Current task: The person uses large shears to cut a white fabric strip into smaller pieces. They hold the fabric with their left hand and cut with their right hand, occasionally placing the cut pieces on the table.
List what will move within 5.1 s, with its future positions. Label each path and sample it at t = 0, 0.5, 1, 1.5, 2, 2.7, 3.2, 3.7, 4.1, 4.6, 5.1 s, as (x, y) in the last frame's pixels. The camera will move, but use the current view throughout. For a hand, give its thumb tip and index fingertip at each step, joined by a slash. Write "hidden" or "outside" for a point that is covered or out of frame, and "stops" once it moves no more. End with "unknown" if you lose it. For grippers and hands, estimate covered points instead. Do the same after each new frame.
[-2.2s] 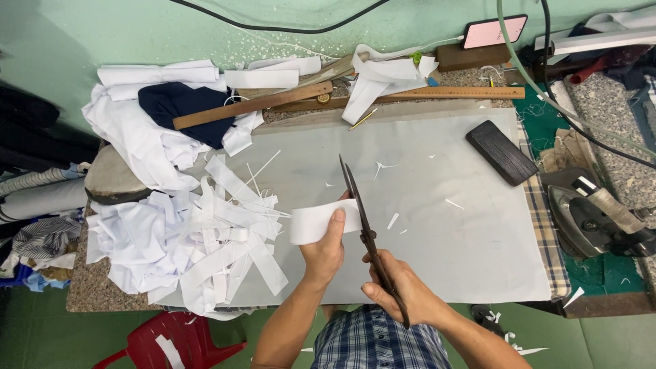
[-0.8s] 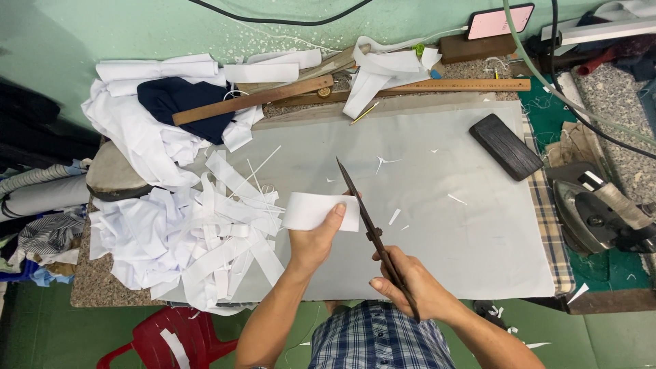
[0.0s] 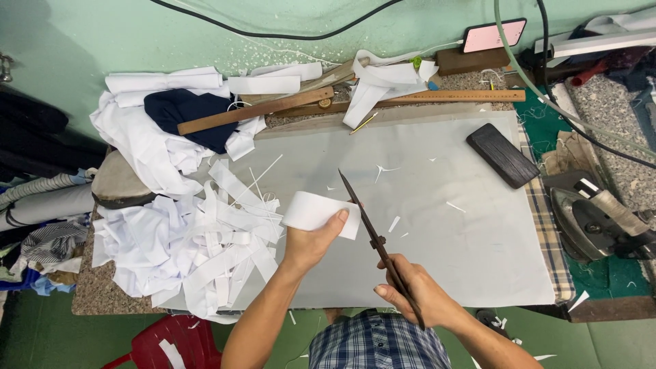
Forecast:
large dark tailor's shears: (377, 243) (380, 245) (380, 246) (380, 248) (380, 249) (397, 217) (422, 209) (448, 200) (395, 215) (375, 245) (373, 245)
white fabric strip: (316, 211) (315, 207) (315, 202) (315, 200) (314, 198) (342, 218) (369, 238) (370, 246) (363, 239) (350, 216) (343, 213)
left hand: (345, 214)/(342, 212) (345, 214)/(339, 209) (344, 214)/(338, 212) (344, 214)/(337, 213) (342, 216)/(334, 213) (372, 261)/(370, 243) (371, 230)/(373, 234) (383, 248)/(384, 254) (356, 222)/(361, 226) (339, 199)/(340, 215) (337, 200)/(340, 213)
right hand: (376, 288)/(377, 271) (379, 290)/(379, 273) (380, 290)/(381, 274) (381, 291)/(381, 275) (382, 292)/(384, 279) (394, 269)/(391, 247) (384, 249)/(401, 237) (395, 239)/(423, 226) (392, 277)/(380, 224) (375, 302)/(368, 275) (368, 295)/(368, 275)

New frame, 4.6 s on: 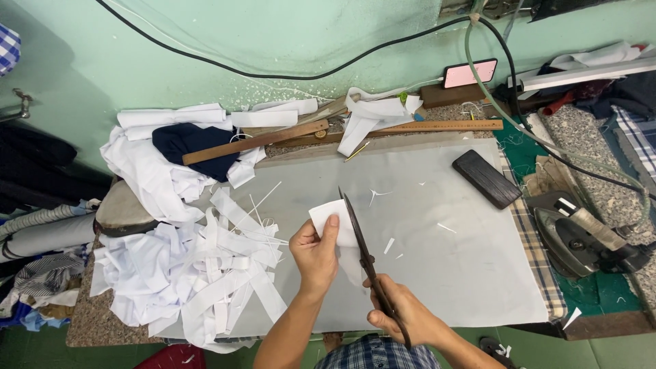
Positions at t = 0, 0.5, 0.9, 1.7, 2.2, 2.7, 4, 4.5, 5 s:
left hand: (334, 218)/(334, 233) (332, 219)/(335, 231) (331, 223)/(335, 234) (332, 222)/(327, 246) (334, 228)/(329, 252) (337, 230)/(333, 253) (339, 233)/(322, 259) stops
right hand: (370, 315)/(363, 291) (364, 310)/(364, 291) (363, 309)/(363, 293) (360, 315)/(357, 288) (356, 318)/(354, 286) (357, 312)/(358, 290) (365, 315)/(357, 285) (362, 311)/(362, 291) (366, 310)/(366, 290)

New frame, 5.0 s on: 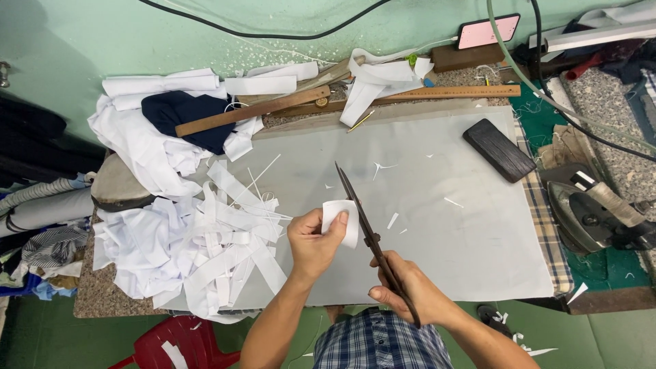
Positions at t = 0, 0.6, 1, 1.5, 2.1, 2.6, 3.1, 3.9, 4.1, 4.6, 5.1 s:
large dark tailor's shears: (372, 240) (376, 240) (377, 242) (378, 243) (378, 245) (376, 248) (374, 249) (374, 247) (375, 246) (429, 202) (449, 204)
white fabric strip: (343, 222) (344, 222) (344, 222) (341, 223) (336, 224) (331, 224) (326, 226) (325, 225) (325, 223) (343, 206) (353, 206)
left hand: (344, 214)/(325, 240) (347, 213)/(329, 235) (348, 214)/(332, 233) (347, 215)/(316, 230) (344, 216)/(322, 230) (341, 217)/(311, 225) (339, 219)/(318, 227) (338, 217)/(321, 224) (338, 215)/(323, 223) (306, 174)/(313, 176) (277, 262)/(250, 271)
right hand: (370, 291)/(370, 270) (374, 288)/(376, 269) (375, 289)/(378, 272) (375, 290)/(379, 272) (375, 291)/(380, 275) (375, 292)/(379, 278) (374, 293)/(379, 279) (375, 292)/(379, 277) (375, 290)/(379, 276) (408, 241)/(419, 231) (429, 237)/(443, 231)

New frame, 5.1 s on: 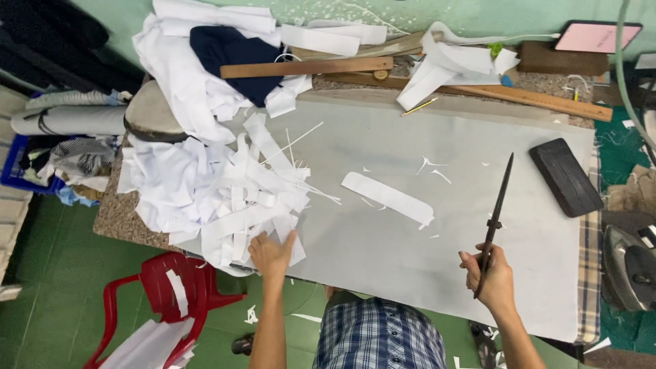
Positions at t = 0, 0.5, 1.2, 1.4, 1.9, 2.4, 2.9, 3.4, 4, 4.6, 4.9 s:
large dark tailor's shears: (494, 224) (496, 213) (489, 193) (446, 206) (534, 135) (442, 214) (405, 250) stops
white fabric strip: (284, 230) (314, 220) (426, 241) (494, 309) (436, 282) (382, 255) (370, 225) (380, 223) (384, 222) (392, 229) (395, 231)
left hand: (294, 234)/(265, 236) (308, 227)/(320, 227) (402, 266)/(397, 260) (416, 259)/(413, 203) (413, 239)/(422, 252) (375, 208)/(383, 209) (377, 187)/(372, 179) (384, 189)/(379, 181) (384, 190)/(380, 184) (387, 190)/(393, 181) (387, 191)/(393, 182)
right hand: (462, 253)/(477, 250) (461, 240)/(478, 237) (440, 243)/(458, 227) (443, 271)/(451, 247) (473, 198)/(507, 179) (416, 272)/(418, 237) (400, 304)/(392, 277) (400, 301)/(395, 277) stops

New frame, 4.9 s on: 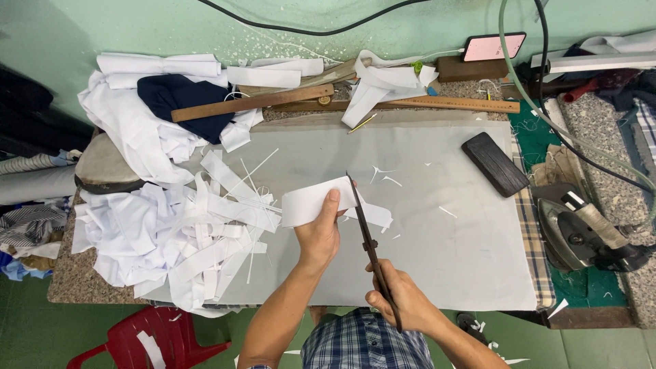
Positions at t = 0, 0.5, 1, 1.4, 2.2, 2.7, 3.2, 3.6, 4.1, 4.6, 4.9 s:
white fabric strip: (316, 202) (314, 202) (323, 219) (323, 222) (324, 222) (323, 218) (321, 215) (321, 212) (319, 207) (317, 203) (316, 202)
left hand: (335, 191)/(341, 184) (335, 192)/(339, 184) (348, 210)/(351, 195) (349, 214)/(350, 197) (350, 216)/(347, 206) (350, 215)/(346, 207) (351, 215)/(347, 206) (352, 215)/(346, 209) (352, 216)/(348, 212) (351, 215)/(344, 216) (348, 216)/(338, 214)
right hand: (366, 293)/(366, 276) (367, 292)/(366, 275) (369, 298)/(359, 257) (365, 296)/(363, 263) (365, 291)/(367, 269) (367, 290)/(372, 269) (371, 289)/(376, 270) (373, 289)/(378, 271) stops

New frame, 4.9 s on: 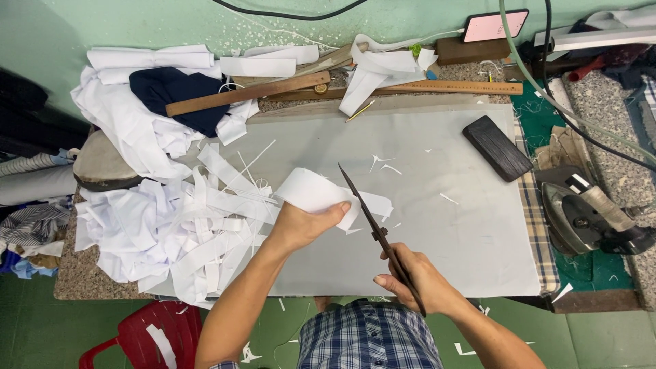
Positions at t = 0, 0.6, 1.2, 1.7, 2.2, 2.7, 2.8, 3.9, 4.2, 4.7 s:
large dark tailor's shears: (380, 234) (379, 236) (380, 238) (379, 237) (379, 238) (416, 197) (413, 203) (368, 237) stops
white fabric strip: (313, 193) (310, 189) (310, 188) (310, 188) (312, 188) (366, 223) (364, 225) (341, 208) stops
left hand: (346, 206)/(335, 205) (343, 207)/(339, 205) (342, 208)/(337, 207) (341, 208)/(335, 205) (341, 208)/(333, 206) (353, 250)/(374, 219) (369, 229)/(371, 223) (339, 198)/(348, 197) (340, 199)/(345, 191) (339, 199)/(348, 197)
right hand: (375, 278)/(381, 263) (377, 280)/(383, 264) (378, 282)/(383, 267) (378, 282)/(383, 267) (379, 282)/(385, 270) (380, 241)/(397, 226) (375, 244)/(393, 233) (366, 289)/(368, 273) (365, 288)/(367, 270) (364, 283)/(364, 269)

